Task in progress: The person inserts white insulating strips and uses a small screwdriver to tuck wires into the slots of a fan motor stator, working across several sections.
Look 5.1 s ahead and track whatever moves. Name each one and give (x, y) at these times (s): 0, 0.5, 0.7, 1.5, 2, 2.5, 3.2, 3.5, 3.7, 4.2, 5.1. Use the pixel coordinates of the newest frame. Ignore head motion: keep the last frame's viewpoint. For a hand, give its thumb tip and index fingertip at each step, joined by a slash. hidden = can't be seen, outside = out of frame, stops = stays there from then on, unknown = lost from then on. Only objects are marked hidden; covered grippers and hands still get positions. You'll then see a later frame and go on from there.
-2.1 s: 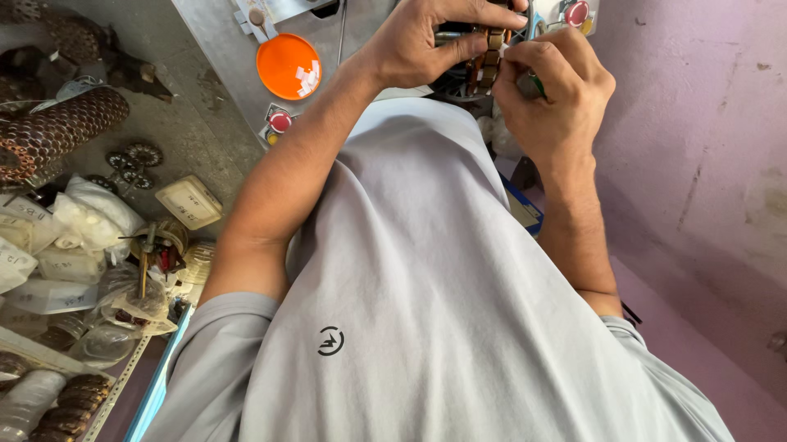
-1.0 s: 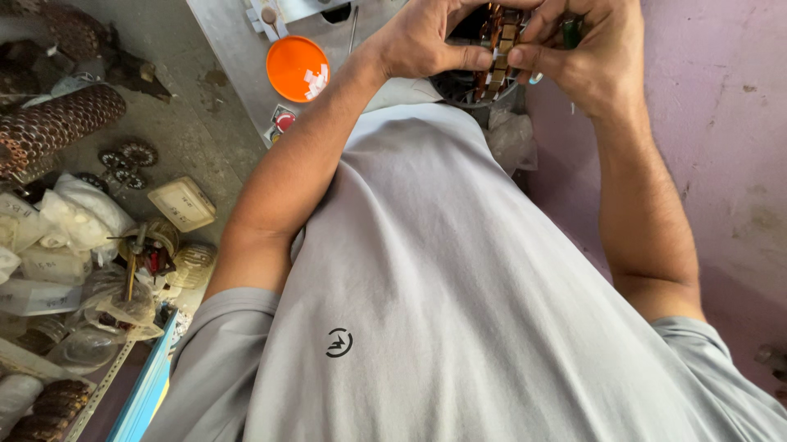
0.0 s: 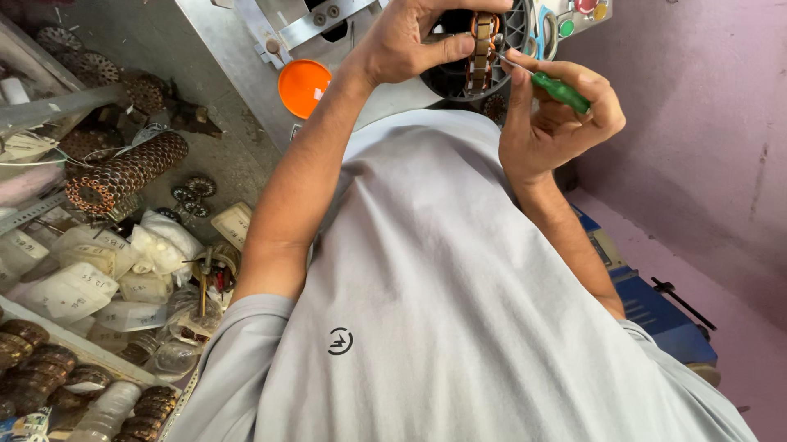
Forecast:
copper-wound stator with steel shaft: (483, 44) (513, 29) (558, 15) outside (527, 39) (527, 39) (527, 39) (527, 39) (527, 39) (527, 39) (559, 40)
small green-handled screwdriver: (546, 82) (548, 46) (641, 38) (609, 28) (550, 15) (570, 16) (548, 106) (535, 120) (530, 119) (563, 111) (585, 112)
white insulating strip: hidden hidden hidden hidden hidden hidden (486, 103) (485, 108) (486, 108) (506, 96) (555, 61)
left hand: (474, 48)/(496, 5) (494, 49)/(513, 16) (519, 36)/(549, 7) (531, 41)/(548, 10) (326, 95)/(316, 87) (325, 84)/(328, 80) (480, 107)/(473, 99) (475, 113)/(470, 106) (479, 113)/(476, 106) (502, 102)/(500, 89) (526, 64)/(554, 27)
right hand: (520, 72)/(579, 81) (526, 43)/(565, 40) (600, 24)/(679, 17) (577, 25)/(628, 6) (520, 16)/outside (545, 4)/outside (488, 106)/(493, 96) (488, 110)/(496, 100) (492, 104)/(500, 98) (512, 90)/(518, 85) (554, 66)/(568, 66)

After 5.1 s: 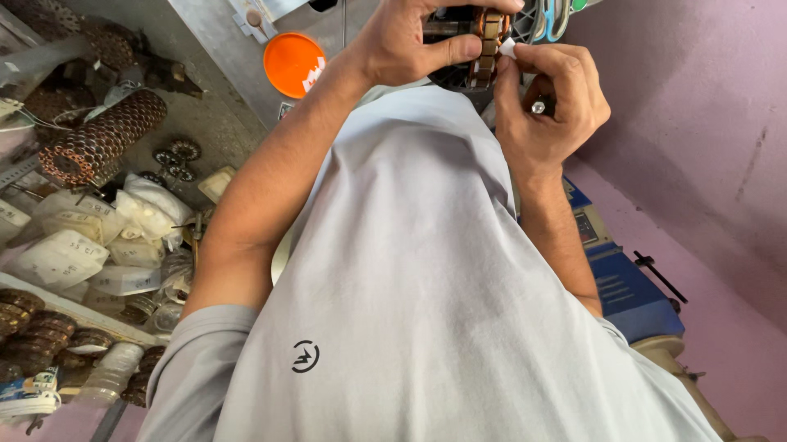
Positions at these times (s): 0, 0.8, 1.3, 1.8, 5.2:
copper-wound stator with steel shaft: (491, 33) (482, 45) (479, 52) (476, 55) (475, 37)
small green-handled screwdriver: (539, 108) (546, 52) hidden hidden (656, 48)
white insulating strip: (508, 48) (496, 47) (504, 47) (490, 48) hidden
left hand: (479, 49)/(508, 6) (477, 37)/(475, 43) (477, 52)/(478, 59) (470, 52)/(468, 62) (437, 32)/(424, 19)
right hand: (508, 53)/(520, 55) (508, 51)/(505, 45) (514, 34)/(528, 41) (510, 47)/(513, 44) (613, 40)/(682, 35)

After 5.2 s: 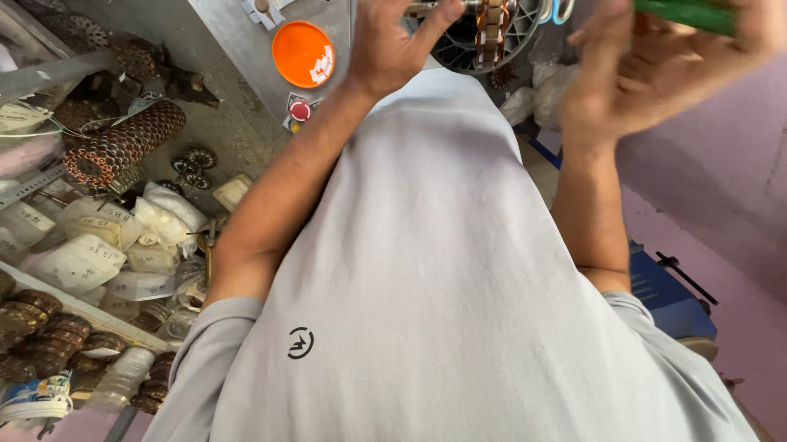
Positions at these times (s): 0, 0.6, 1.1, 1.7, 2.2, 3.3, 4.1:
small green-handled screwdriver: (658, 7) (539, 289) (504, 196) (473, 111) (457, 88) (457, 71) (481, 79)
white insulating strip: hidden hidden hidden hidden (393, 83) (410, 63) (426, 52)
left hand: (434, 6)/outside (308, 51)/(299, 39) (306, 52)/(302, 49) (294, 50)/(284, 50) (393, 78)/(370, 79) (399, 63)/(399, 60) (415, 47)/(407, 43)
right hand: (613, 2)/outside (535, 304)/(520, 305) (411, 214)/(342, 206) (444, 106)/(421, 66) (400, 73)/(411, 62) (423, 52)/(426, 46) (433, 44)/(441, 41)

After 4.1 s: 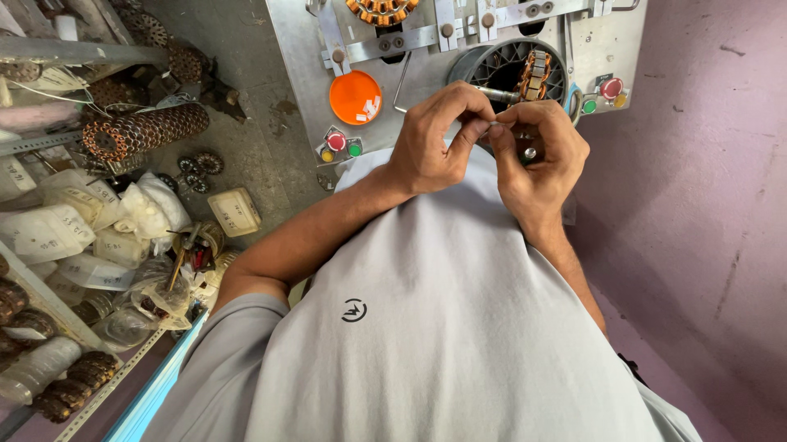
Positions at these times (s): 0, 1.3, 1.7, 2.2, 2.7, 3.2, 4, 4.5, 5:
copper-wound stator with steel shaft: (532, 92) (532, 92) (532, 92) (533, 110) (530, 109) (527, 111) (520, 113) (528, 97) (527, 104)
small green-handled screwdriver: (529, 152) (565, 143) (578, 152) (567, 162) (565, 147) (590, 131) (580, 116) (592, 107) (571, 117)
white insulating strip: (494, 124) (534, 114) (555, 115) (546, 120) (536, 120) (539, 125) (525, 114) hidden hidden
left hand: (488, 118)/(485, 113) (416, 11)/outside (460, 49)/(450, 12) (522, 117)/(549, 91) (525, 111)/(541, 100) (520, 125)/(542, 95) (513, 124)/(525, 98) (513, 143)/(551, 73) (515, 153)/(565, 54)
right hand: (498, 121)/(507, 120) (536, 119)/(548, 113) (557, 120)/(566, 114) (546, 125)/(554, 121) (545, 125)/(546, 122) (540, 126)/(551, 118) (530, 105)/(543, 104) (541, 104)/(556, 101) (544, 111)/(562, 97)

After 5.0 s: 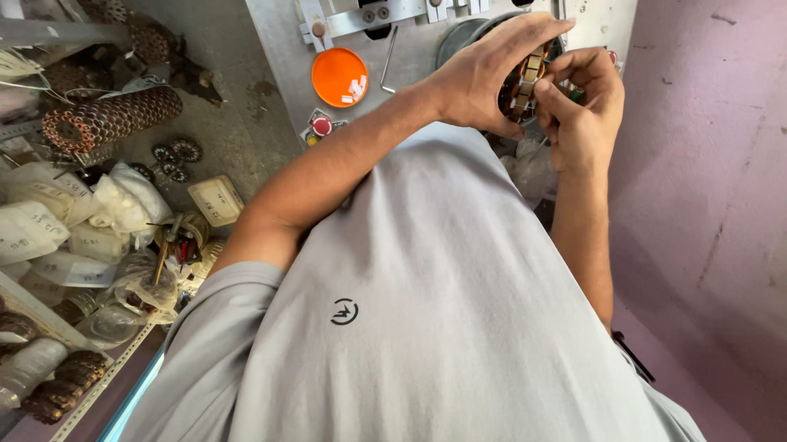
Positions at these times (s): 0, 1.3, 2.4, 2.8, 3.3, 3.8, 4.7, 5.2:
copper-wound stator with steel shaft: (528, 80) (549, 91) (561, 96) (550, 94) (543, 82) (534, 70) stops
small green-handled screwdriver: (573, 91) (546, 136) (596, 125) (598, 106) (592, 90) (644, 102) (581, 101) (543, 132)
left hand: (514, 132)/(567, 21) (527, 95)/(544, 73) (529, 98)/(546, 79) (521, 92)/(536, 77) unknown
right hand: (544, 86)/(563, 69) (543, 124)/(558, 140) (579, 101)/(619, 125) (576, 89)/(622, 102) (582, 80)/(631, 59) (613, 83)/(661, 93) (581, 87)/(570, 87) (505, 114)/(512, 103)

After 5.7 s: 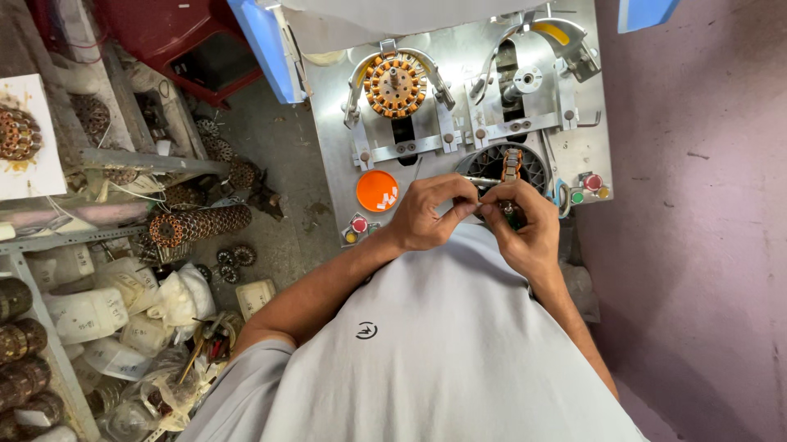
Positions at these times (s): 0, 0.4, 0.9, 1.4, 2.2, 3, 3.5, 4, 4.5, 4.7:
copper-wound stator with steel shaft: (510, 178) (510, 178) (510, 178) (510, 186) (506, 188) (508, 191) (506, 189) (516, 190) (525, 189) (527, 185)
small green-handled screwdriver: (513, 212) (535, 228) (537, 227) (541, 229) (557, 192) (564, 194) (593, 209) (564, 215) (562, 199) (569, 202)
white insulating strip: (480, 201) (495, 211) (512, 200) (522, 197) (516, 197) (518, 201) hidden hidden hidden hidden
left hand: (472, 206)/(472, 201) (491, 212)/(493, 200) (507, 203)/(509, 189) (505, 203)/(526, 180) (510, 196)/(527, 181) (504, 209)/(527, 175) (510, 233)/(519, 155) (508, 190)/(530, 166) (519, 195)/(534, 182) (518, 187)/(537, 175)
right hand: (487, 205)/(489, 199) (502, 210)/(507, 205) (515, 205)/(524, 199) (523, 201)/(530, 200) (522, 200)/(525, 192) (523, 197)/(539, 191) (603, 203)/(622, 199) (546, 207)/(589, 212) (544, 192)/(568, 197) (550, 190)/(580, 194)

